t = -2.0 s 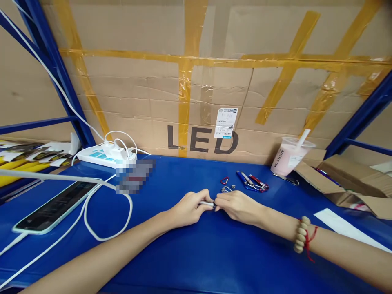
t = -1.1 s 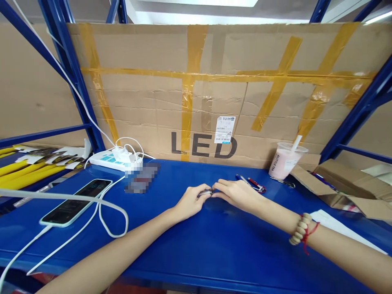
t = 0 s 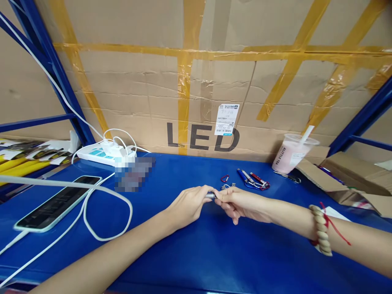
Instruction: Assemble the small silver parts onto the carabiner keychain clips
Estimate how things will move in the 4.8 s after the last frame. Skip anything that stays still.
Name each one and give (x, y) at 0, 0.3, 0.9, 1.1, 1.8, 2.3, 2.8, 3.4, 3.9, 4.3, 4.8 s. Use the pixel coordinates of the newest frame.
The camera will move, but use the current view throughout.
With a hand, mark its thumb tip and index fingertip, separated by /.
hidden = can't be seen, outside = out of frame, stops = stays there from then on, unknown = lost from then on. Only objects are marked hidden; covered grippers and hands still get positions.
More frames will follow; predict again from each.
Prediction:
small silver metal tube: (209, 196) (206, 189) (211, 199) (210, 195) (193, 178) (206, 186) (212, 192) (212, 190) (216, 203) (214, 199) (215, 203)
small silver end cap: (215, 197) (211, 188) (216, 200) (212, 205) (204, 212) (213, 184) (219, 191) (218, 188) (222, 203) (218, 199) (221, 203)
left hand: (210, 198)/(216, 197) (208, 190)/(215, 191) (214, 198)/(215, 207) (213, 196)/(215, 204) (198, 178)/(202, 177) (211, 188)/(212, 189) (215, 193)/(219, 198) (213, 191)/(218, 194) (215, 203)/(223, 205) (214, 202)/(220, 202) (217, 204)/(220, 209)
right hand: (208, 193)/(218, 205) (210, 186)/(219, 199) (217, 203)/(223, 205) (215, 208)/(217, 214) (200, 221)/(203, 214) (215, 184)/(214, 184) (220, 193)/(220, 192) (219, 189)/(220, 189) (218, 201)/(225, 207) (213, 197)/(226, 213) (224, 205)/(226, 205)

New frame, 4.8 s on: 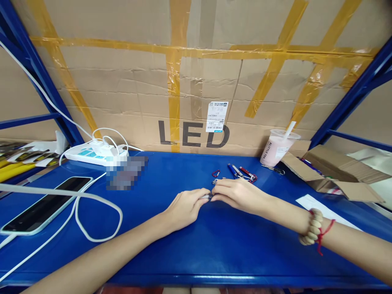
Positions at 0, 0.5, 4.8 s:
small silver metal tube: (206, 196) (209, 207) (183, 169)
small silver end cap: (211, 196) (214, 208) (229, 190)
left hand: (207, 197)/(211, 202) (208, 206)/(210, 214) (186, 171)/(184, 168)
right hand: (213, 197)/(215, 197) (217, 205)/(220, 216) unknown

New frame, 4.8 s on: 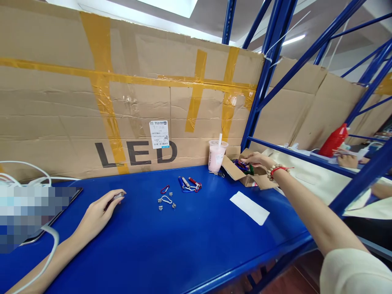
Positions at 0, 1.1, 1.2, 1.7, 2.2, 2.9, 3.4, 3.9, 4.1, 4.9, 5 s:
small silver metal tube: (121, 195) (118, 198) (116, 198) (121, 202) (130, 209) (130, 206) (132, 206) (133, 208) stops
small silver end cap: hidden hidden (220, 151) (140, 183) (142, 198) (145, 194) (140, 199) (138, 205) stops
left hand: (122, 198)/(124, 193) (119, 199)/(126, 198) (119, 198)/(126, 198) (122, 204)/(129, 203) (130, 212)/(136, 211) (131, 209)/(138, 208) (131, 209)/(140, 208) stops

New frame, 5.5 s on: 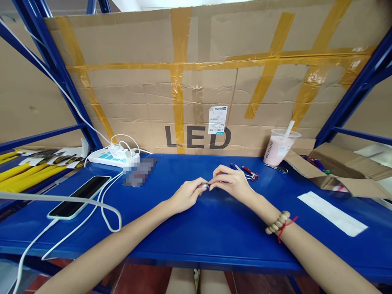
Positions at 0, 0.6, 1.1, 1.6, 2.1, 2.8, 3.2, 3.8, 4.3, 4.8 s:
small silver metal tube: (205, 186) (203, 184) (201, 178) (205, 185) (204, 187) (202, 187) (203, 186) (201, 188) (201, 185) (200, 181)
small silver end cap: (208, 186) (207, 182) (205, 178) (208, 184) (208, 187) (207, 187) (208, 185) (206, 187) (205, 184) (204, 180)
left hand: (206, 186)/(208, 191) (203, 185)/(210, 185) (201, 178)/(206, 180) (206, 183)/(209, 189) (205, 187)/(207, 191) (204, 188)/(202, 191) (206, 188)/(209, 183) (204, 190)/(200, 194) (204, 186)/(209, 190) (202, 181)/(205, 183)
right hand: (210, 184)/(210, 185) (204, 181)/(208, 189) (209, 181)/(206, 178) (210, 183)/(208, 183) (209, 184)/(209, 187) (205, 185)/(208, 188) (206, 185)/(210, 187) (205, 185)/(210, 196) (204, 183)/(210, 197) (208, 181)/(205, 180)

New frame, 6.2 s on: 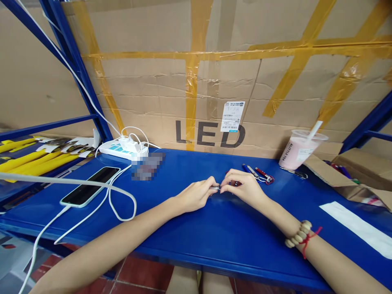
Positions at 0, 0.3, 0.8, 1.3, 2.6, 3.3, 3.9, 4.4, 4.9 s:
left hand: (215, 190)/(214, 192) (215, 189)/(213, 193) (216, 185)/(223, 186) (214, 182)/(218, 185) (216, 186)/(218, 190) (217, 189)/(222, 189) (215, 191)/(217, 190) (213, 188)/(215, 186) (214, 187)/(215, 186)
right hand: (219, 187)/(222, 189) (217, 185)/(220, 189) (215, 181)/(219, 189) (220, 181)/(218, 180) (221, 184)/(221, 187) (217, 187)/(225, 191) (216, 191)/(223, 196) (220, 192)/(221, 188) (222, 187)/(218, 183)

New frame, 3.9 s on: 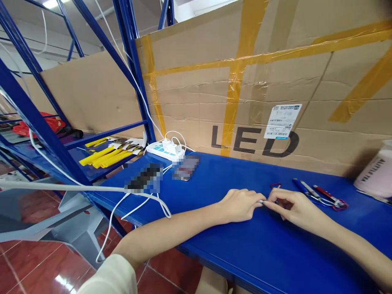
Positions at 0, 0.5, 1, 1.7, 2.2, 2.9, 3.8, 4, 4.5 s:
right hand: (263, 204)/(270, 211) (267, 206)/(266, 202) (270, 201)/(264, 195) (274, 200)/(268, 203) (270, 200)/(266, 200) (267, 199)/(264, 198) (266, 201)/(267, 201) (264, 200)/(265, 202) (265, 197)/(267, 205)

